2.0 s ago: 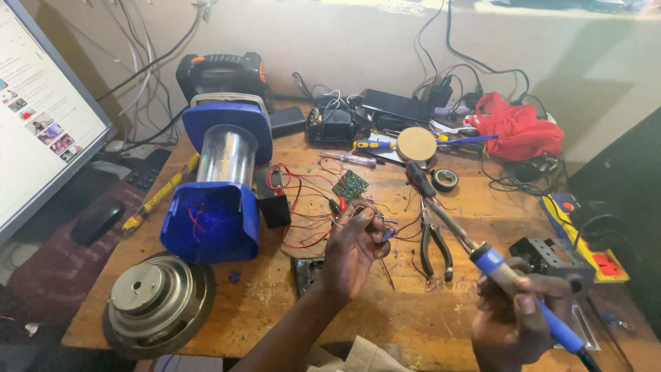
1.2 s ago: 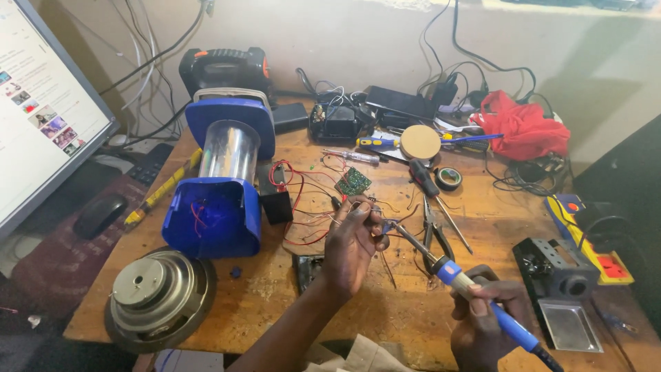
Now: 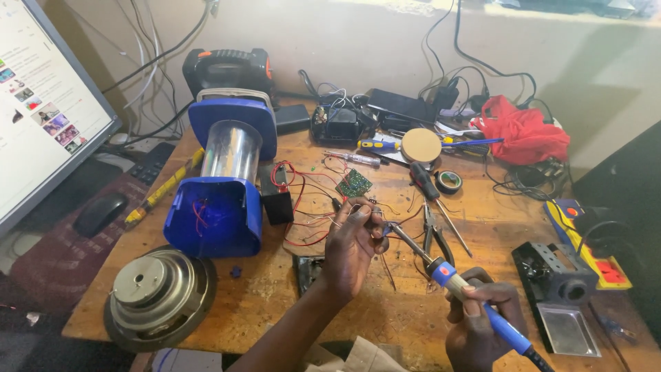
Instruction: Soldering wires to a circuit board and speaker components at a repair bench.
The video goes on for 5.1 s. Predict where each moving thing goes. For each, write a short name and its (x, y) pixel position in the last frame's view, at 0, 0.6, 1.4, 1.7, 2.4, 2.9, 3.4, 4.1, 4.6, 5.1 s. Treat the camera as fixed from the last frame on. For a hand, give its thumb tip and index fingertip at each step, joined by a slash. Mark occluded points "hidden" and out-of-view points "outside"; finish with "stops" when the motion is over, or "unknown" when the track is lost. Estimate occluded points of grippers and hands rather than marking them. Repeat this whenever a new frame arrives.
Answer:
blue soldering iron: (456, 284) (456, 285) (457, 285) (455, 286) (457, 289) (457, 289) (455, 289) (456, 290) (456, 291) (473, 293)
right hand: (464, 296)/(468, 299) (464, 294)/(466, 298) (465, 296)/(465, 299) (465, 299)/(461, 300) (467, 303)/(466, 301) (467, 304)/(465, 300) (464, 302)/(461, 301) (462, 303)/(462, 300) (465, 303)/(465, 302) (482, 314)/(488, 308)

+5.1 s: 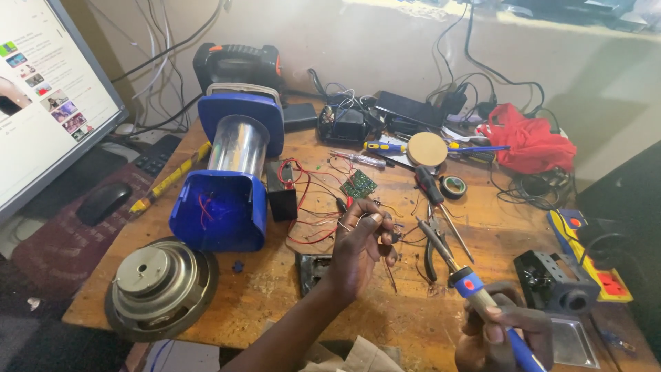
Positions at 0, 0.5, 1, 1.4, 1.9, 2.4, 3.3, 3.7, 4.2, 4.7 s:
blue soldering iron: (478, 298) (458, 230) (471, 238) (482, 235) (474, 236) (482, 243) (586, 327) (635, 359) (600, 338) (600, 338)
small switch with thin wires: (396, 237) (409, 250) (427, 257) (453, 250) (447, 249) (450, 255) (456, 269) (456, 269) (456, 269) (451, 264)
piece of silver solder wire: (350, 226) (360, 233) (363, 228) (387, 247) (417, 243) (415, 246) hidden hidden hidden hidden
left hand: (379, 219)/(376, 216) (392, 228)/(388, 226) (380, 221)/(381, 222) (410, 241)/(410, 242) (431, 244)/(429, 245) (433, 245)/(429, 248) (434, 253)/(431, 262) (449, 274)/(441, 256) (438, 267)/(435, 254) (448, 273)/(438, 255)
right hand: (487, 320)/(493, 313) (412, 271)/(461, 231) (431, 269)/(471, 236) (454, 250)/(481, 238) (446, 250)/(466, 234) (450, 260)/(476, 242) (601, 344)/(591, 344) outside (534, 319)/(518, 311) (450, 274)/(448, 259)

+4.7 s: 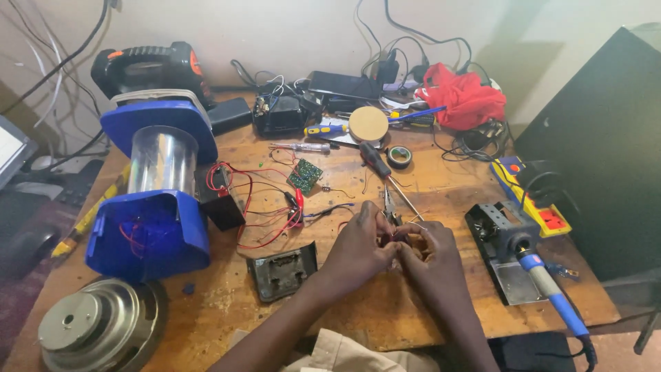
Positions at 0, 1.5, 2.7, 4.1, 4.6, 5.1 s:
small switch with thin wires: (398, 238) (392, 238) (397, 246) (392, 227) (392, 225) (409, 222)
left hand: (398, 247)/(385, 232) (384, 254)/(375, 227) (391, 254)/(374, 230) (380, 250)/(367, 225) (374, 243)/(363, 223) (400, 252)/(391, 226)
right hand: (400, 248)/(396, 233) (393, 249)/(398, 214) (397, 254)/(408, 230) (392, 238)/(392, 212) (392, 235)/(393, 213) (411, 231)/(411, 212)

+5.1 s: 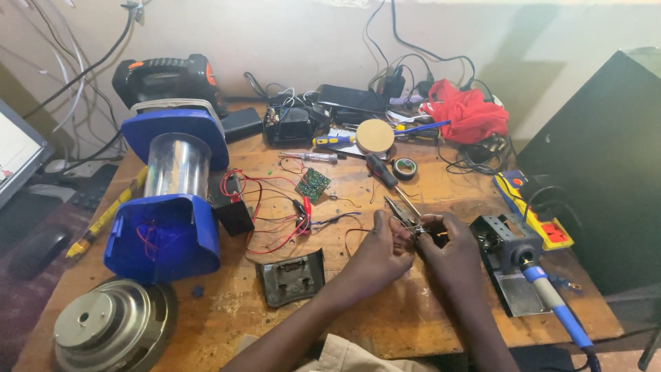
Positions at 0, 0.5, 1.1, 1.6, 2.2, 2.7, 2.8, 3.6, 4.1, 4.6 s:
roll of black tape: (405, 168) (405, 168) (406, 170) (406, 169) (403, 170) (402, 168) (396, 171) (383, 256) (378, 249) (379, 250)
small switch with thin wires: (417, 230) (432, 180) hidden hidden hidden hidden hidden hidden (379, 250) (379, 249)
piece of silver solder wire: hidden (381, 212) (372, 212) (369, 212) (351, 206) (364, 202) (361, 200) hidden hidden hidden
left hand: (408, 259)/(400, 234) (388, 218)/(377, 204) (380, 219)/(369, 207) (380, 218)/(368, 207) (358, 209)/(345, 200) (371, 200)/(358, 188) (370, 204)/(353, 188) (396, 272)/(378, 239) (388, 266)/(370, 233) (380, 257)/(368, 238)
right hand: (419, 240)/(418, 221) (429, 186)/(430, 175) (410, 172)/(408, 162) (396, 180)/(406, 164) (396, 178)/(408, 162) (398, 180)/(399, 173) (395, 188)/(396, 180) (404, 255)/(396, 244) (405, 255)/(402, 250) (406, 253)/(402, 248)

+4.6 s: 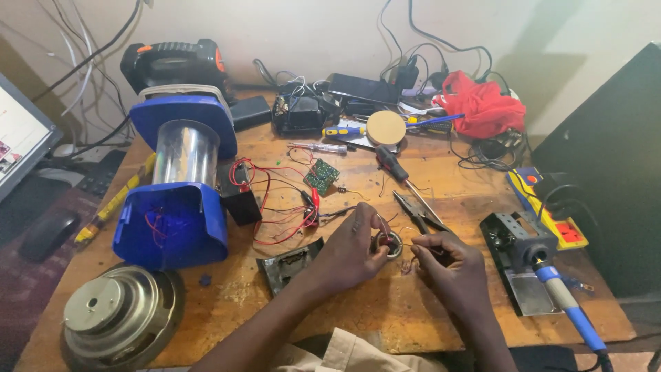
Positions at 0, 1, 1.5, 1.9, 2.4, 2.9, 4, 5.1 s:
piece of silver solder wire: hidden hidden hidden (395, 241) (394, 252) (392, 249) (415, 225) (403, 219)
left hand: (390, 253)/(378, 232) (387, 252)/(378, 231) (379, 227)/(373, 232) (384, 227)/(377, 233) (384, 246)/(386, 243) (385, 245)/(385, 242) (401, 224)/(403, 230) (388, 218)/(396, 211)
right hand: (416, 249)/(412, 244) (428, 237)/(438, 211) (466, 252)/(469, 234) (406, 247)/(407, 231) (395, 248)/(400, 243) (412, 253)/(409, 229) (440, 234)/(430, 224) (403, 233)/(402, 221)

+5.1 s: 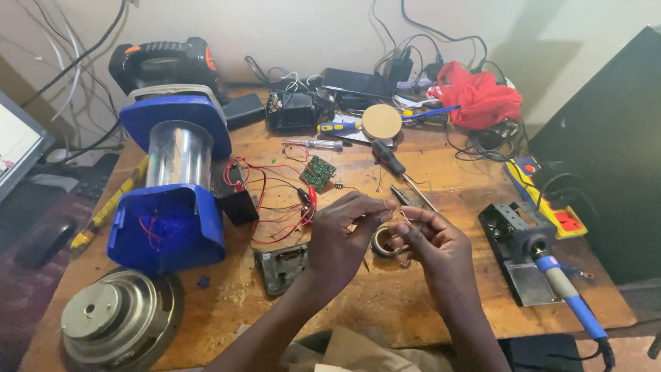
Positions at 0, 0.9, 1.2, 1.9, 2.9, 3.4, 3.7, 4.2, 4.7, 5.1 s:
blue soldering iron: (557, 278) (557, 278) (557, 278) (570, 272) (655, 315) (473, 260) (466, 258) (462, 256) stops
piece of silver solder wire: (401, 214) (390, 209) (385, 217) (393, 215) (387, 218) (382, 230) stops
left hand: (386, 213)/(394, 206) (380, 206)/(387, 200) (380, 213)/(384, 204) (387, 215)/(390, 207) (384, 219)/(384, 215) stops
right hand: (401, 227)/(400, 215) (420, 227)/(410, 215) (504, 256)/(519, 255) (578, 271)/(566, 263) (658, 305)/(647, 306) (472, 253)/(476, 257) (468, 252)/(472, 255) (464, 250)/(468, 255) (459, 251)/(468, 254) (458, 252)/(469, 256)

